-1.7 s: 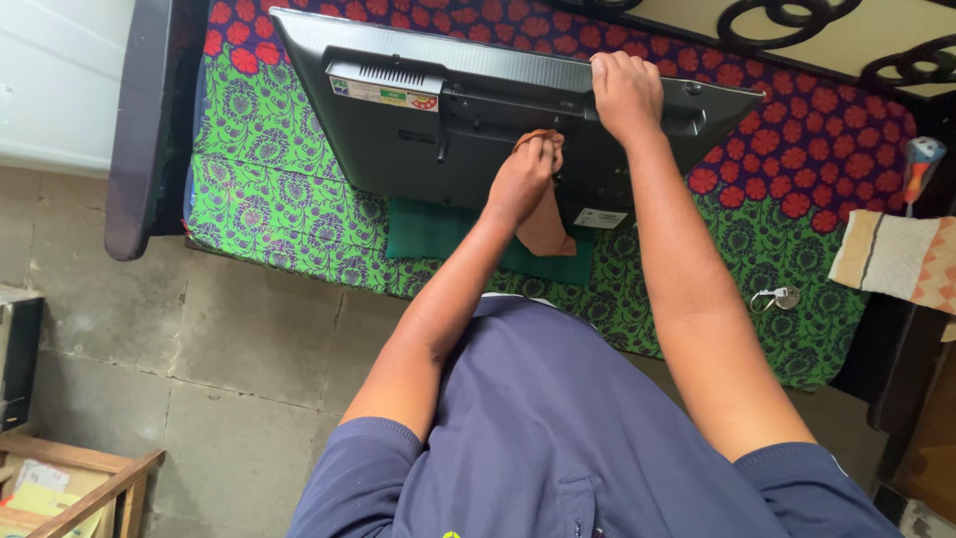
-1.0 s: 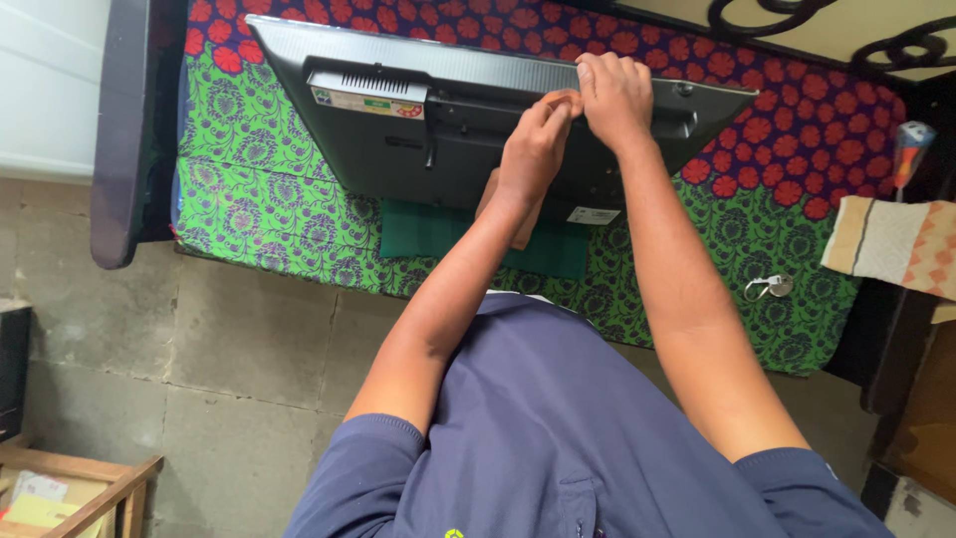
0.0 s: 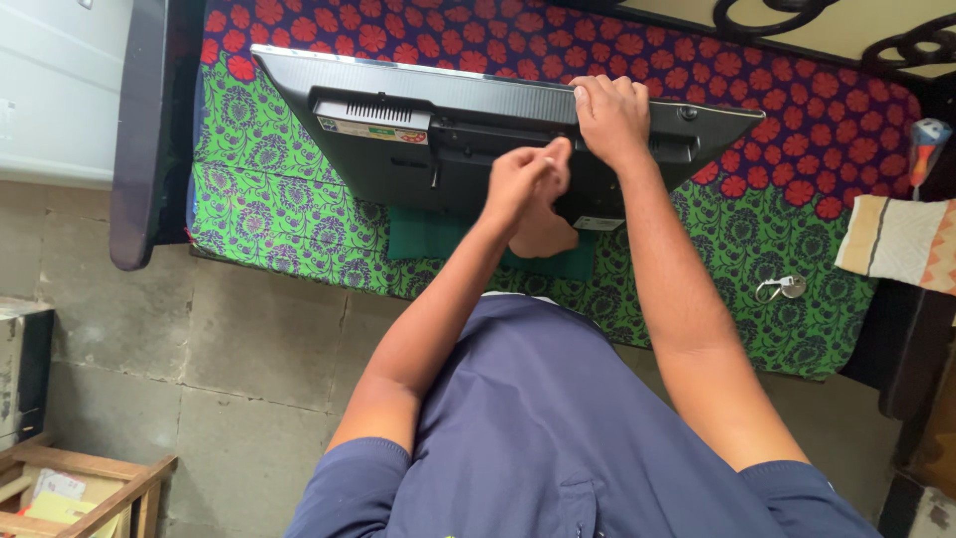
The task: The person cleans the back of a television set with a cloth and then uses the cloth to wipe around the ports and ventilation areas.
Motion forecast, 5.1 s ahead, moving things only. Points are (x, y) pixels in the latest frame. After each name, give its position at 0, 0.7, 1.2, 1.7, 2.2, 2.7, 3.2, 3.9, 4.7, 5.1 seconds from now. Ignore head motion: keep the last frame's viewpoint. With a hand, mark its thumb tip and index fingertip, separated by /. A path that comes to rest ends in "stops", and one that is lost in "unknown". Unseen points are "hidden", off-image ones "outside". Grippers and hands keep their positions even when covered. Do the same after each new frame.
black flat-screen television: (493, 134) (497, 135) (498, 131) (490, 136) (512, 126) (520, 124) (515, 141) (512, 141) (512, 140) (505, 145)
orange cleaning cloth: (544, 217) (517, 214) (510, 219) (488, 215) (496, 208) (499, 213) (509, 209) (487, 191) (488, 202) (471, 225)
left hand: (545, 154)/(553, 153) (567, 156)/(568, 134) (494, 177)/(495, 151) (529, 180)/(525, 157) (472, 150)/(470, 140) (482, 149)/(478, 139) (494, 158)/(499, 148) (476, 158)/(466, 129) (473, 159)/(464, 132) (537, 198)/(540, 183)
right hand: (579, 88)/(574, 83) (580, 88)/(576, 83) (567, 89)/(559, 71) (519, 105)/(523, 72) (522, 92)/(542, 48) (541, 87)/(550, 54) (546, 103)/(531, 73) (525, 114)/(518, 83) (531, 109)/(518, 82) (468, 151)/(510, 95)

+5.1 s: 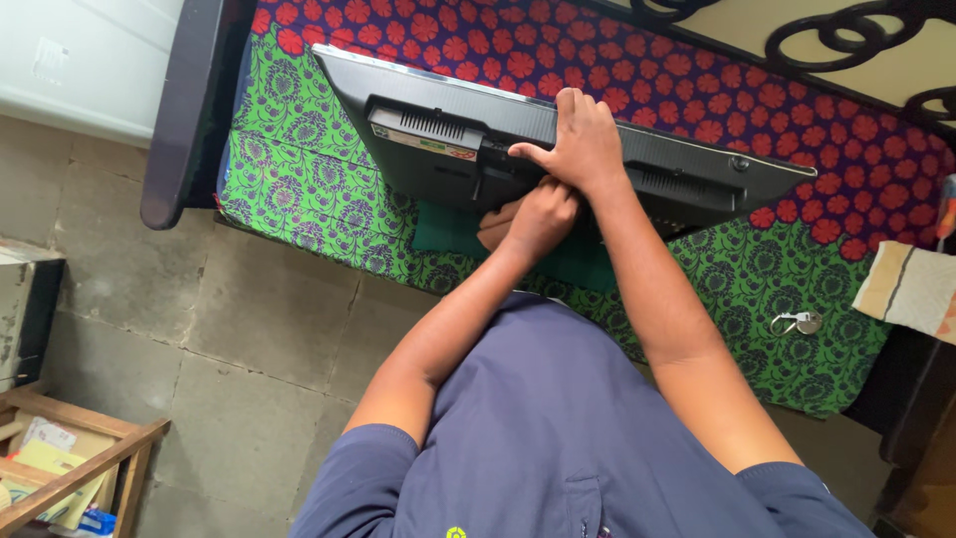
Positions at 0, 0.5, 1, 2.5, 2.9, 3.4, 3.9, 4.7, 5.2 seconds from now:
black flat-screen television: (550, 149) (551, 143) (549, 149) (601, 161) (597, 158) (594, 163) (597, 157) (597, 152) (595, 166)
orange cleaning cloth: (505, 224) (525, 214) (522, 215) (514, 178) (468, 183) (494, 189) (477, 191) (483, 192) (467, 191)
left hand: (574, 205)/(579, 191) (511, 187)/(509, 162) (512, 181)/(497, 155) (492, 154)/(478, 133) (517, 150)/(502, 111) (531, 164)/(535, 134) (476, 140)/(462, 99) (457, 133)/(450, 94) (519, 164)/(508, 124)
right hand: (512, 151)/(561, 100) (518, 137)/(560, 84) (521, 145)/(565, 105) (578, 124)/(579, 89) (579, 119)/(578, 84) (577, 121)/(575, 87) (579, 115)/(578, 82) (585, 110)/(580, 81) (541, 142)/(569, 92)

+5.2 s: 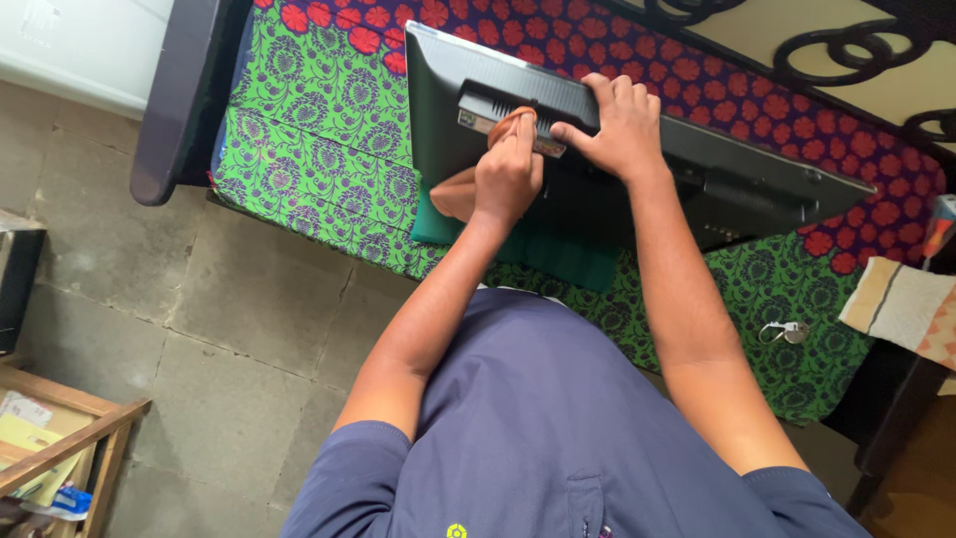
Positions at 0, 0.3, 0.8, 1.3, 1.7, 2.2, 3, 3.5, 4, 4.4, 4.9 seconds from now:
black flat-screen television: (609, 157) (607, 175) (604, 174) (596, 178) (592, 179) (597, 173) (595, 170) (591, 169) (596, 162) stops
orange cleaning cloth: (478, 176) (479, 181) (489, 175) (481, 176) (479, 186) (481, 182) (479, 192) (457, 178) (512, 191) (453, 162) (519, 184)
left hand: (532, 151)/(524, 109) (519, 179)/(513, 142) (522, 188)/(523, 151) (508, 186)/(516, 156) (506, 190)/(514, 164) (513, 191)/(527, 162) (463, 170)/(463, 140) (489, 172)/(475, 140) (522, 166)/(529, 135) (460, 148)/(447, 108) (528, 160)/(524, 119)
right hand: (557, 129)/(588, 79) (548, 131)/(557, 99) (554, 130)/(557, 104) (545, 135)/(550, 109) (543, 140)/(548, 117) (539, 135)/(544, 111) (533, 131)/(540, 109) (534, 123)/(539, 105) (542, 104)/(546, 89) (542, 103)/(545, 88) (542, 114)/(543, 97)

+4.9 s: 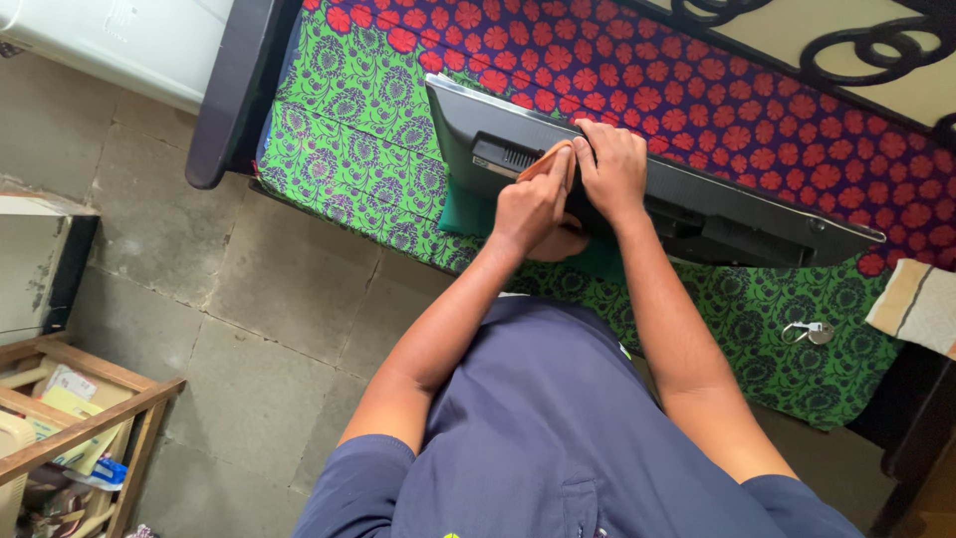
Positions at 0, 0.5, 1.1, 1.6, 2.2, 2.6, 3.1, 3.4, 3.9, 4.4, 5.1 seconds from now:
orange cleaning cloth: (550, 206) (501, 189) (495, 191) (531, 191) (545, 188) (538, 175) (523, 167) (527, 176) (523, 164) (514, 165) (502, 160)
left hand: (560, 182)/(559, 142) (567, 182)/(567, 144) (549, 162)/(543, 130) (523, 154)/(513, 116) (569, 167)/(559, 158) (584, 173)/(588, 129) (531, 136)/(526, 96) (588, 159)/(584, 119) (543, 148)/(541, 106) (521, 143)/(520, 102) (508, 133)/(490, 93)
right hand: (577, 139)/(579, 122) (582, 144)/(582, 128) (586, 138)/(587, 125) (589, 134)/(588, 123) (590, 133)/(590, 120) (608, 129)/(605, 117) (604, 129)/(608, 127) (604, 130)/(607, 127) (607, 132)/(607, 129) (561, 132)/(566, 113) (549, 128)/(565, 106)

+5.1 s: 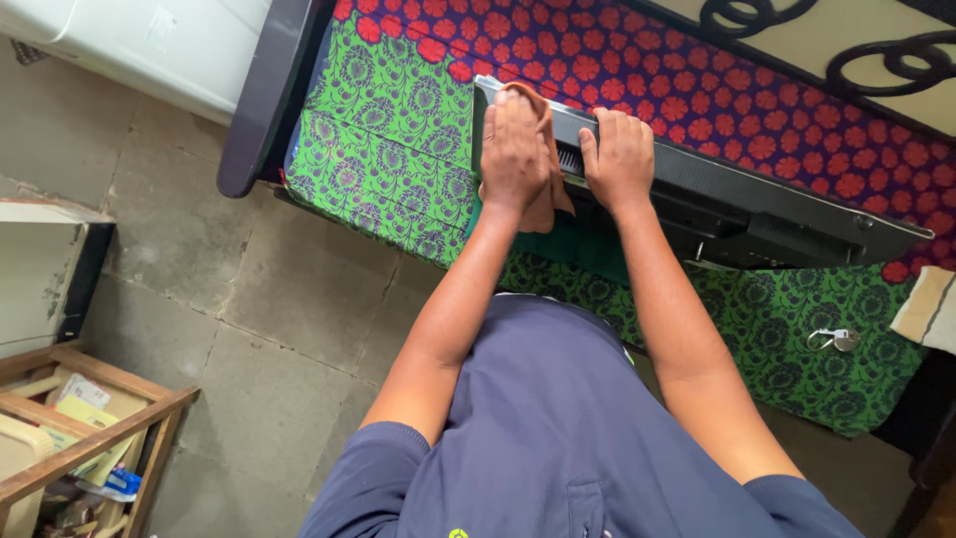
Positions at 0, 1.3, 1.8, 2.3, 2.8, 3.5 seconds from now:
black flat-screen television: (675, 191) (692, 204) (678, 195) (668, 188) (673, 165) (680, 185)
orange cleaning cloth: (532, 161) (533, 184) (560, 223) (523, 192) (563, 210) (610, 203)
left hand: (538, 134)/(520, 94) (566, 211)/(583, 180) (650, 239)/(628, 194) (558, 148)/(524, 118) (612, 210)/(617, 177) (681, 135)/(705, 119)
right hand: (581, 129)/(597, 106) (662, 140)/(684, 142) (654, 139)/(676, 129) (646, 130)/(676, 113) (677, 111)/(699, 85) (683, 147)/(695, 131)

